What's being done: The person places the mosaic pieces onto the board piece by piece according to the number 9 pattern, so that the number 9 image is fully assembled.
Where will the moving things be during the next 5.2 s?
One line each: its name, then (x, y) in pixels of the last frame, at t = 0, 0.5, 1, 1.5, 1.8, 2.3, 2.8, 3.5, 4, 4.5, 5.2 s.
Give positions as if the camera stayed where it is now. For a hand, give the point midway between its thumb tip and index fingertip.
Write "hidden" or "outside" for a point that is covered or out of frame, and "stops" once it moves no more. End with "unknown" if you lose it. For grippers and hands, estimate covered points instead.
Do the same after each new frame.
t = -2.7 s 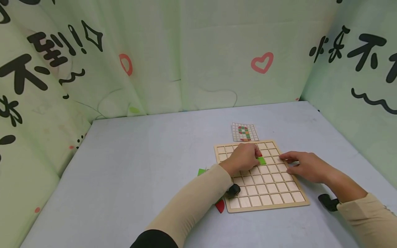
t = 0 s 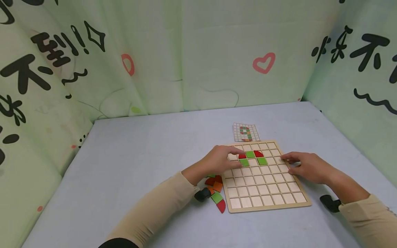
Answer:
green square mosaic tile: hidden (212, 176) (212, 176) (212, 173) (212, 173) (213, 173) (213, 171) (212, 170) (213, 170) (213, 168) (226, 164)
left hand: (248, 159) (234, 163) (225, 168) (220, 170) (219, 171) (218, 171) (218, 170) (218, 169) (218, 169) (219, 168) (231, 163)

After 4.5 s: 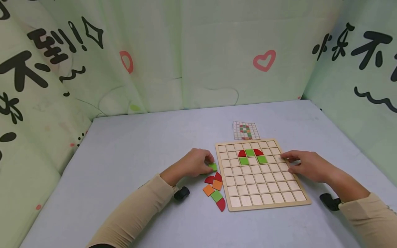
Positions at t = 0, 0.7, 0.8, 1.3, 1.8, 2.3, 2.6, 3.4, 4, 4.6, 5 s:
green square mosaic tile: (213, 167) (226, 163) (229, 162) (245, 164) (254, 164) (259, 164) (262, 164) (267, 167) stops
left hand: (218, 167) (230, 162) (234, 162) (249, 163) (258, 163) (263, 162) (266, 162) (271, 164) stops

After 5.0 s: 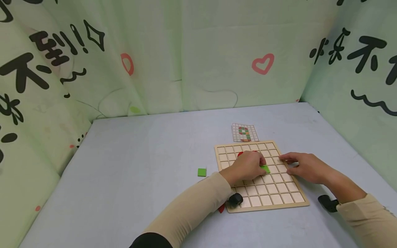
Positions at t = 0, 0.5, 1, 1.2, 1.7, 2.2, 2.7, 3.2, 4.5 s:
left hand: (269, 168) (268, 168) (268, 167) (268, 167) (268, 167) (268, 168) (265, 167) (254, 166) (219, 162)

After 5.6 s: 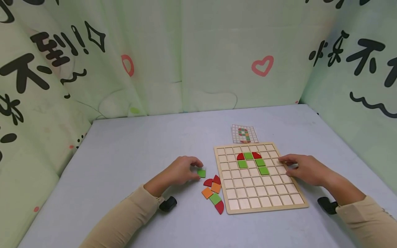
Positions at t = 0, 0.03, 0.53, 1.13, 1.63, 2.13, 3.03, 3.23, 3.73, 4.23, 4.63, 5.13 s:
green square mosaic tile: (202, 174) (202, 174) (201, 173) (202, 173) (202, 173) (202, 172) (209, 166) (212, 166) (219, 166) (226, 166) (231, 166) (239, 165)
left hand: (207, 172) (207, 172) (206, 172) (206, 172) (206, 172) (206, 171) (213, 166) (216, 166) (223, 165) (230, 163) (235, 163) (244, 163)

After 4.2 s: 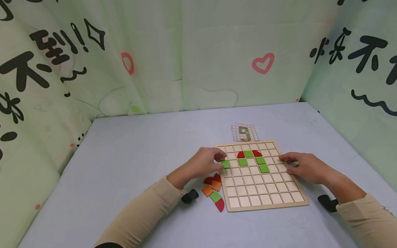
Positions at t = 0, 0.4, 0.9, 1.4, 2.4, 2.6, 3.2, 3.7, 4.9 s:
green square mosaic tile: (226, 164) (231, 164) (239, 163) (248, 163) (250, 167) (251, 167) (253, 169) stops
left hand: (230, 162) (235, 161) (244, 161) (252, 161) (254, 163) (255, 164) stops

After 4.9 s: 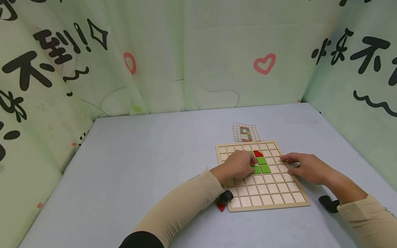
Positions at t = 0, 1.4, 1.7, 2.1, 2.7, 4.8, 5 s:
red quarter-circle mosaic tile: (210, 181) (210, 181) (210, 181) (210, 181) (210, 181) (205, 173) (206, 172)
left hand: (260, 166) (262, 167) (256, 164) (240, 161) (225, 170) (212, 172) (212, 172)

